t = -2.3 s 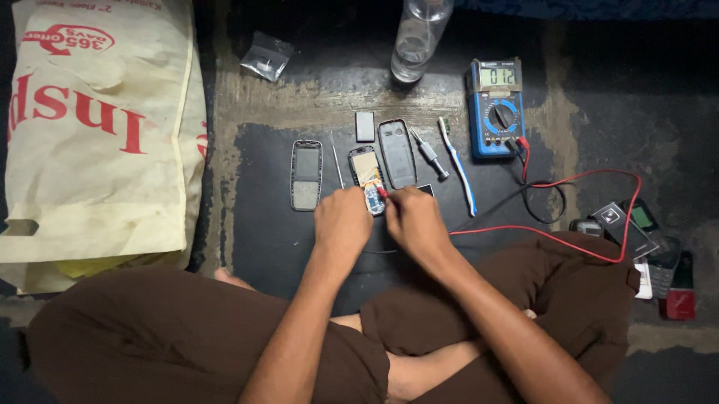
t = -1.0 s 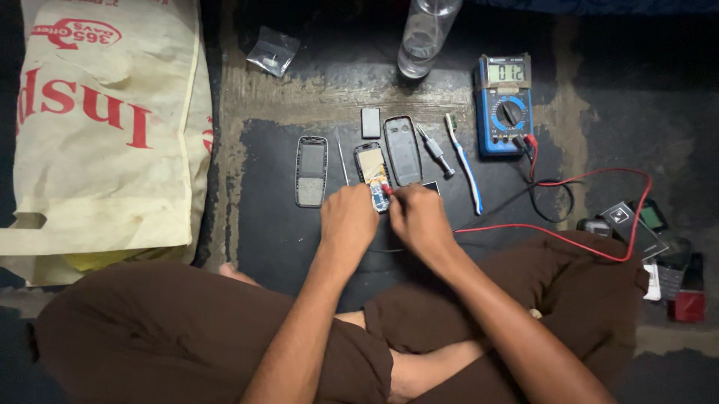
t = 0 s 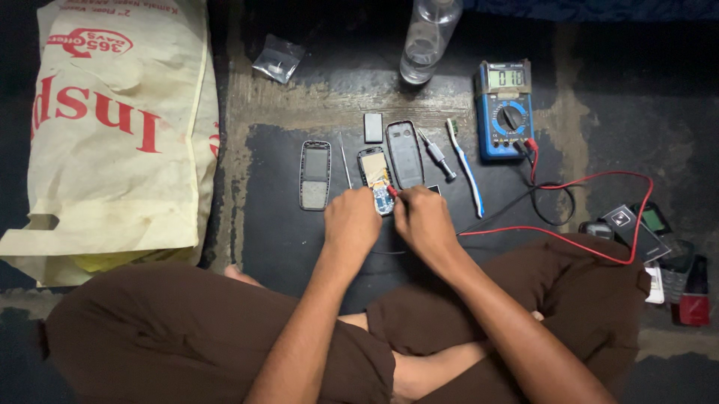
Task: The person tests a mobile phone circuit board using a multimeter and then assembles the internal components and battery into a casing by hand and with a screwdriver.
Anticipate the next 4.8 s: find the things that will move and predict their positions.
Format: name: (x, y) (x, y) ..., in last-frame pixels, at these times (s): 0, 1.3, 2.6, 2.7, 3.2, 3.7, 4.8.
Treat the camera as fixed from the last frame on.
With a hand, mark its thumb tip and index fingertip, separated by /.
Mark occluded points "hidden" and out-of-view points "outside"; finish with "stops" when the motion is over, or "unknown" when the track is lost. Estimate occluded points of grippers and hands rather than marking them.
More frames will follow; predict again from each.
red multimeter probe: (393, 192) (405, 168) (418, 155) (416, 169) (405, 195) (413, 178) (581, 78)
black multimeter probe: hidden (375, 171) (379, 157) (377, 174) (374, 194) (407, 204) (575, 85)
left hand: (370, 208)/(366, 207) (373, 178)/(368, 179) (375, 163)/(368, 158) (372, 180)/(365, 174) (368, 199)/(362, 193) (405, 207)/(413, 191) (333, 155)/(325, 147)
right hand: (400, 201)/(401, 198) (414, 177)/(413, 173) (419, 162)/(424, 150) (417, 178)/(421, 167) (409, 201)/(411, 190) (407, 185)/(402, 186) (569, 98)/(598, 66)

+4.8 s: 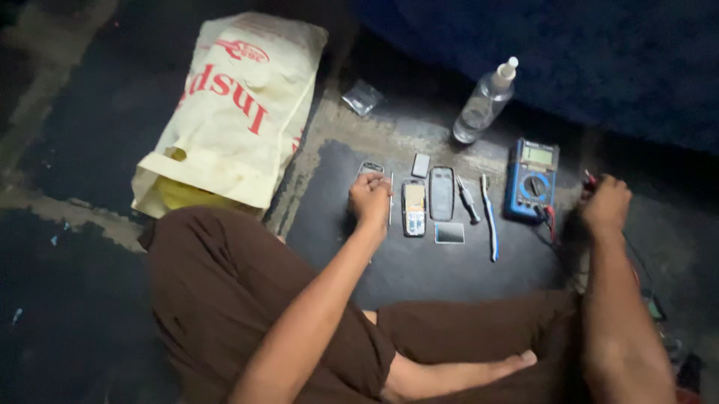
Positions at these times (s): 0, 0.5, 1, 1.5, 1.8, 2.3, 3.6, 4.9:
red multimeter probe: (591, 180) (600, 190) (612, 204) stops
black multimeter probe: (586, 185) (596, 196) (607, 210) stops
phone body with circuit board: (415, 208) (415, 208) (415, 208) (415, 208) (415, 208) (416, 209) (435, 175) (424, 156)
dark phone back cover: (442, 193) (442, 193) (442, 193) (442, 193) (442, 193) (442, 193) (446, 197) (453, 182)
phone front cover with keypad: (371, 174) (373, 182) (376, 195) (362, 193) (367, 202) stops
left hand: (387, 185)/(383, 178) (377, 178)/(371, 171) (375, 201)/(357, 186) (366, 195)/(359, 189) (366, 199)/(355, 190) (437, 224)/(410, 206) (434, 189)/(447, 171) (428, 189)/(445, 163)
right hand: (581, 194)/(605, 175) (565, 172)/(628, 142) (416, 233)/(424, 222) (461, 225)/(469, 219) (515, 212)/(528, 206) (482, 202)/(497, 198) (458, 206)/(467, 194) (482, 193)/(488, 186)

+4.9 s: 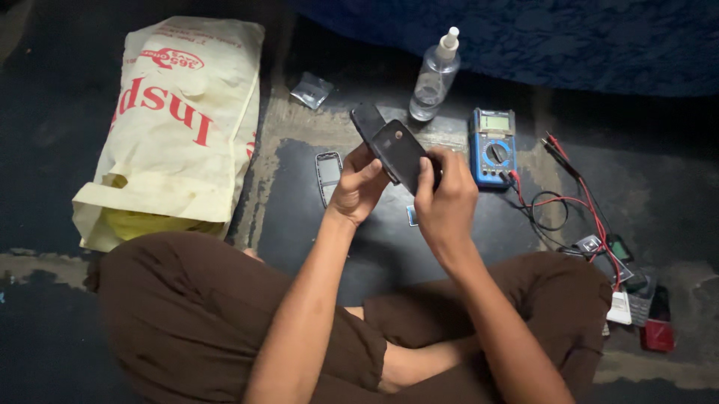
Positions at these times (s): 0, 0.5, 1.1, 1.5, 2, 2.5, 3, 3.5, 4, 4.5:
phone body with circuit board: (373, 135) (372, 132) (408, 150) (398, 148) (401, 152) (405, 156) (410, 161) (418, 171) (418, 178) (415, 180)
dark phone back cover: (403, 155) (377, 166) (399, 152) (407, 149) (406, 151) (407, 155) (413, 162) (420, 171) (419, 178) (417, 180)
left hand: (378, 164)/(391, 137) (380, 169)/(385, 133) (405, 176)/(411, 149) (408, 173)/(414, 153) (411, 179)/(413, 150) (413, 180)/(412, 150) (410, 182)/(413, 165) (412, 177)/(410, 178) stops
right hand: (427, 159)/(431, 151) (373, 196)/(386, 154) (410, 158)/(421, 131) (402, 161)/(413, 138) (403, 161)/(411, 140) (406, 165)/(410, 142) (408, 168)/(420, 146) (429, 143)/(428, 135) (424, 147)/(424, 145) (422, 150)/(421, 142)

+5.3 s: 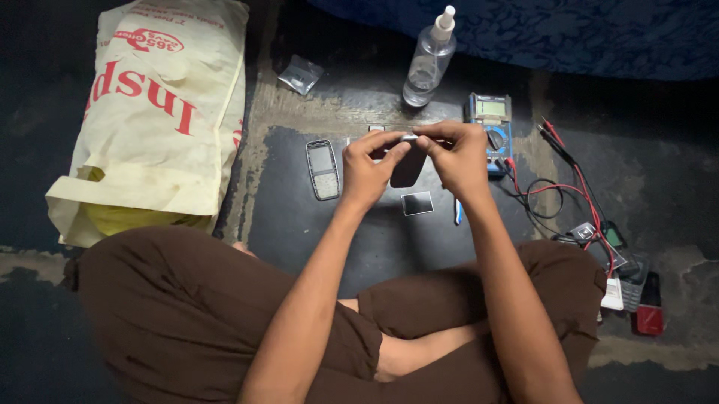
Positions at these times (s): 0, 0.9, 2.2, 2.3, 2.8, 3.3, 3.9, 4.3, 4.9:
phone body with circuit board: (409, 159) (408, 157) (407, 143) (407, 143) (405, 147) (405, 149) (406, 150) (404, 154) (410, 147)
dark phone back cover: (409, 162) (408, 159) (407, 143) (407, 143) (405, 147) (405, 147) (406, 150) (404, 154) (410, 144)
left hand: (406, 145)/(404, 133) (402, 142)/(398, 130) (399, 147)/(394, 126) (400, 150)/(397, 127) (403, 153)/(402, 140) (399, 153)/(396, 142) (407, 155)/(404, 142) (405, 157)/(401, 148) (404, 149)/(398, 136)
right hand: (417, 140)/(416, 126) (413, 142)/(414, 133) (421, 147)/(422, 133) (422, 146)/(422, 135) (418, 149)/(413, 142) (415, 155)/(419, 141) (417, 154)/(414, 144) (418, 154)/(413, 148) (424, 144)/(425, 134)

